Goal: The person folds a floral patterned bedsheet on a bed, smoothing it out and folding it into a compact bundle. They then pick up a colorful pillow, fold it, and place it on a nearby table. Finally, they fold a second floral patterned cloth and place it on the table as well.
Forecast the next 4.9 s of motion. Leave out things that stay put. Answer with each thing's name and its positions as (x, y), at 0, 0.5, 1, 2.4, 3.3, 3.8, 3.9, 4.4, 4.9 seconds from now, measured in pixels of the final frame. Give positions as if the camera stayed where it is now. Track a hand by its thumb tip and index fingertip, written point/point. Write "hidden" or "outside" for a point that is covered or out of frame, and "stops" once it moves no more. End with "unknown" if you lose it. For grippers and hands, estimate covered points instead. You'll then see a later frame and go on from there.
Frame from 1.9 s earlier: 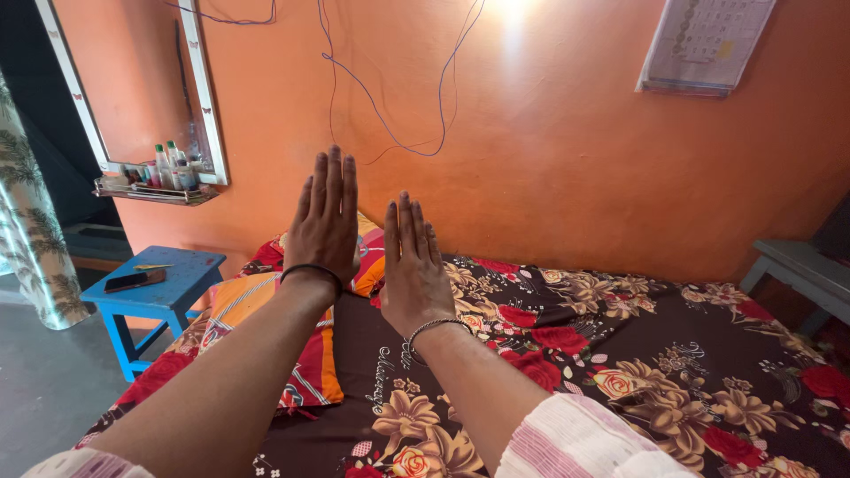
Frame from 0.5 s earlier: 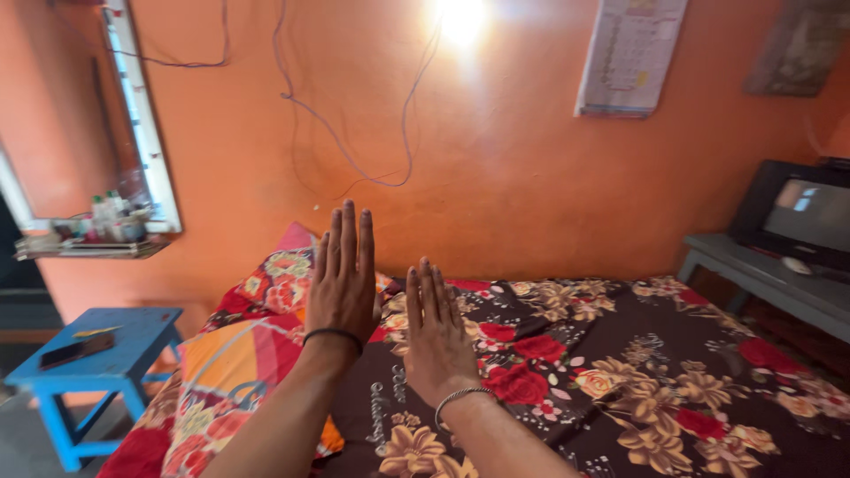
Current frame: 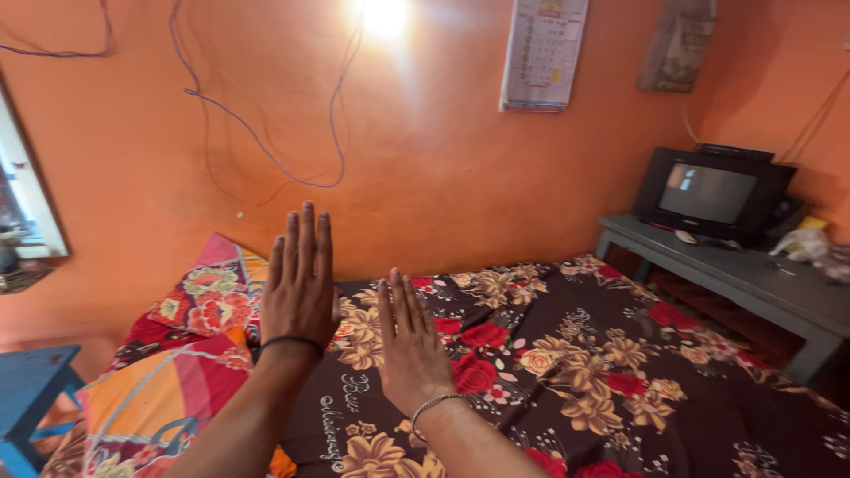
brown floral bedsheet: (511, 385) (511, 385) (511, 385) (511, 385) (598, 436) (584, 439) (582, 436) (595, 431) (605, 429)
left hand: (326, 285)/(318, 214) (384, 292)/(387, 227) (458, 323)/(462, 270) (532, 456)/(517, 415) outside/(506, 472) (503, 460)/(503, 452) (507, 453)/(505, 448) (511, 443)/(512, 437) (535, 411)/(521, 414)
right hand: (382, 351)/(388, 280) (446, 355)/(445, 290) (539, 371)/(542, 312) outside/(566, 443) outside/(565, 456) (523, 440)/(524, 461) (526, 435)/(530, 454) (539, 425)/(545, 431) (541, 431)/(549, 427)

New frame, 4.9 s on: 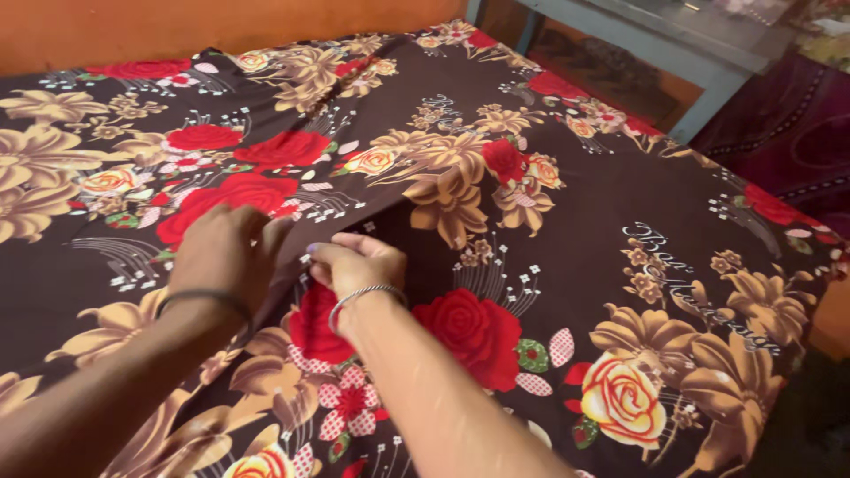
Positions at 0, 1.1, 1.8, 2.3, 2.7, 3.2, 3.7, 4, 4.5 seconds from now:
brown floral bedsheet: (359, 219) (383, 196) (365, 180) (349, 211) (413, 218) (443, 232) (446, 307) (450, 360) (549, 428)
left hand: (286, 222)/(267, 233) (336, 195)/(332, 188) (287, 236)/(271, 235) (261, 208)/(253, 220) (414, 187)/(373, 194) (375, 212)/(372, 206) (364, 280)/(361, 274) (351, 327)/(348, 307) (407, 284)/(388, 280)
right hand: (315, 250)/(330, 241) (403, 167)/(419, 189) (360, 189)/(375, 182) (350, 203)/(363, 199) (341, 230)/(363, 205) (358, 255)/(362, 237) (416, 219)/(421, 230) (444, 231)/(452, 237) (481, 274)/(496, 272)

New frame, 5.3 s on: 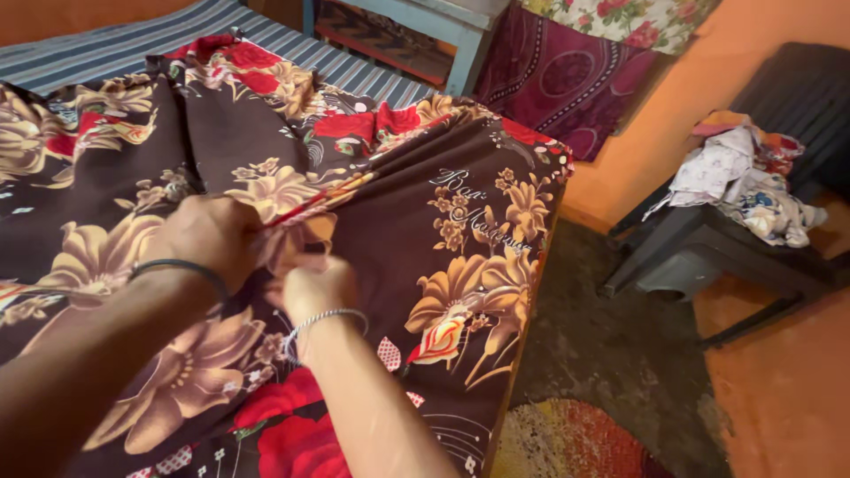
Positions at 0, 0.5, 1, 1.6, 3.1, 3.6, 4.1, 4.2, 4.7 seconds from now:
brown floral bedsheet: (272, 232) (258, 244) (271, 246) (383, 210) (487, 174) (473, 156) (452, 156) (432, 155) (318, 203)
left hand: (264, 238)/(259, 235) (240, 279)/(236, 255) (233, 290)/(240, 272) (369, 229)/(356, 187) (483, 165)/(472, 171) (527, 171)/(505, 163) (476, 165)/(472, 163) (456, 171)/(453, 171) (299, 219)/(292, 216)
right hand: (286, 277)/(286, 260) (290, 226)/(379, 206) (296, 255)/(358, 244) (422, 224)/(434, 190) (525, 160)/(527, 151) (522, 168)/(522, 162) (481, 174)/(479, 165) (462, 186)/(460, 172) (319, 252)/(313, 227)

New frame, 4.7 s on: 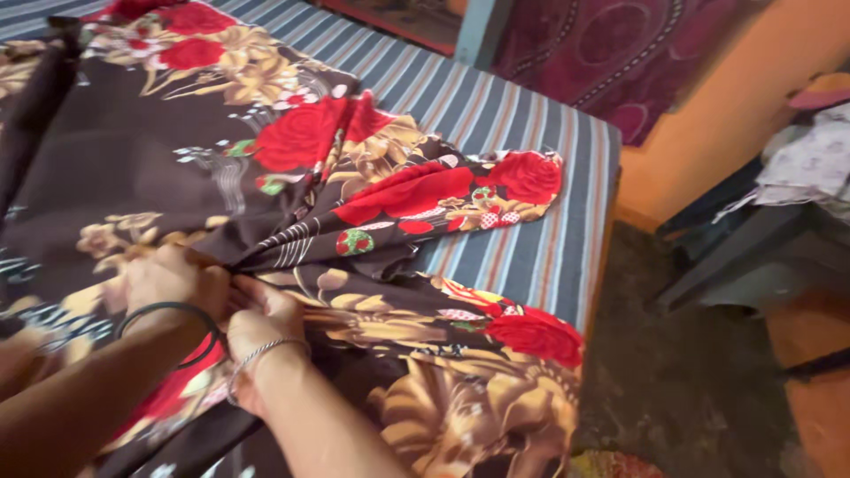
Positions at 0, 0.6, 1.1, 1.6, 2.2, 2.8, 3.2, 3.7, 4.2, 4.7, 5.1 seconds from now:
brown floral bedsheet: (239, 239) (248, 259) (295, 276) (265, 267) (130, 260) (14, 221) outside outside (6, 254) outside (17, 234)
left hand: (207, 265)/(203, 256) (242, 296)/(191, 245) (452, 339)/(448, 281) (378, 324)/(401, 306) (111, 316)/(136, 307) (27, 321)/(39, 270) outside outside outside (102, 270)/(75, 197) (126, 289)/(126, 236)
right hand: (230, 319)/(228, 276) (386, 312)/(401, 259) (481, 325)/(515, 279) (481, 360)/(482, 330) (269, 436)/(284, 393) (159, 419)/(180, 385) (0, 340)/(14, 295) outside (25, 345)/(148, 253) (130, 327)/(218, 234) (138, 321)/(210, 237)

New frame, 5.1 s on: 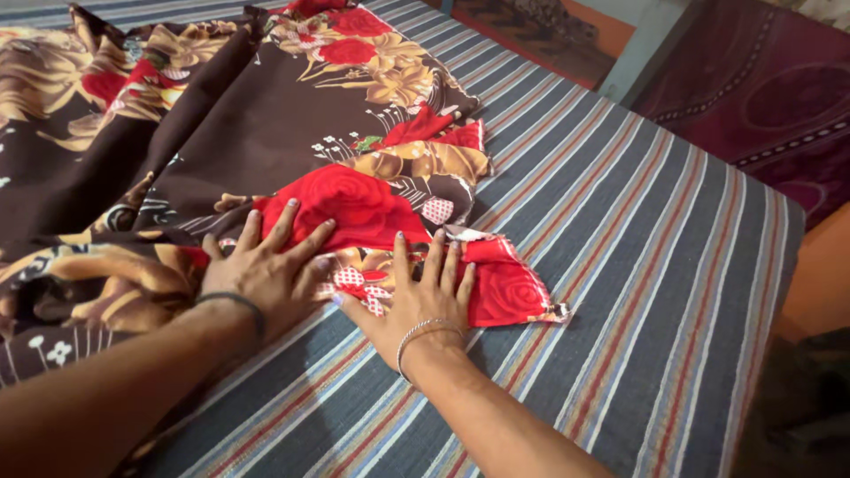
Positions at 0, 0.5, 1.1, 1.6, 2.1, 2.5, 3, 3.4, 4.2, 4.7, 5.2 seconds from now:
brown floral bedsheet: (212, 199) (98, 232) outside outside outside outside outside hidden hidden hidden hidden
left hand: (329, 269)/(329, 218) (148, 295)/(180, 243) outside unknown
right hand: (342, 303)/(409, 232) (230, 351)/(283, 267) outside unknown

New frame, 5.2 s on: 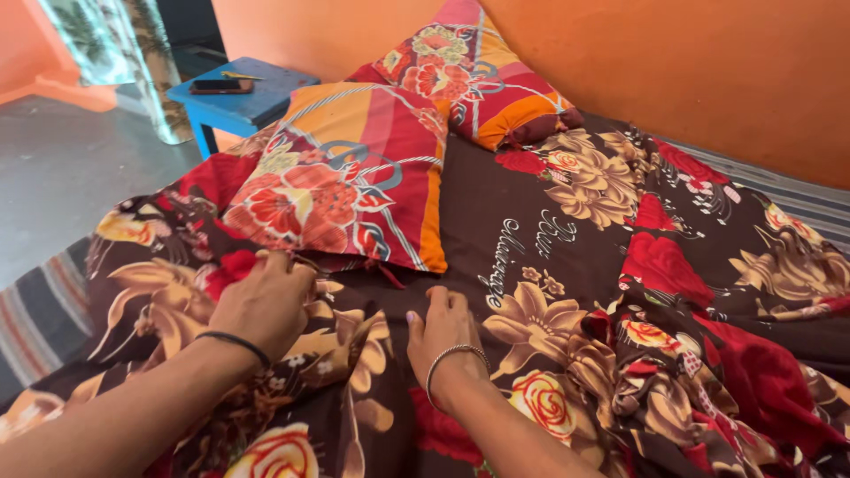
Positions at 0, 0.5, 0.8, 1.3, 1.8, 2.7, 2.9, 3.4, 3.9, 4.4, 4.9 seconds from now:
brown floral bedsheet: (518, 305) (662, 286) stops
orange and red floral pillow: (348, 173) (354, 179) (353, 178) (357, 182) (380, 215) (391, 266) (386, 270) (389, 254) (480, 215) outside hidden
left hand: (305, 303)/(302, 285) (330, 243)/(299, 209) (303, 202)/(245, 190) (277, 177)/(256, 162) (384, 290)/(391, 295) (365, 224)/(349, 191) (330, 208)/(290, 170) (348, 201)/(318, 181) (455, 139)/(413, 120) outside unknown
right hand: (414, 317)/(435, 297) (410, 321)/(438, 298) (402, 324)/(432, 300) (399, 311)/(433, 315) (466, 253)/(425, 273) (463, 317)/(452, 336) (462, 310)/(460, 331) (465, 268)/(502, 295) (609, 193)/(726, 227) unknown

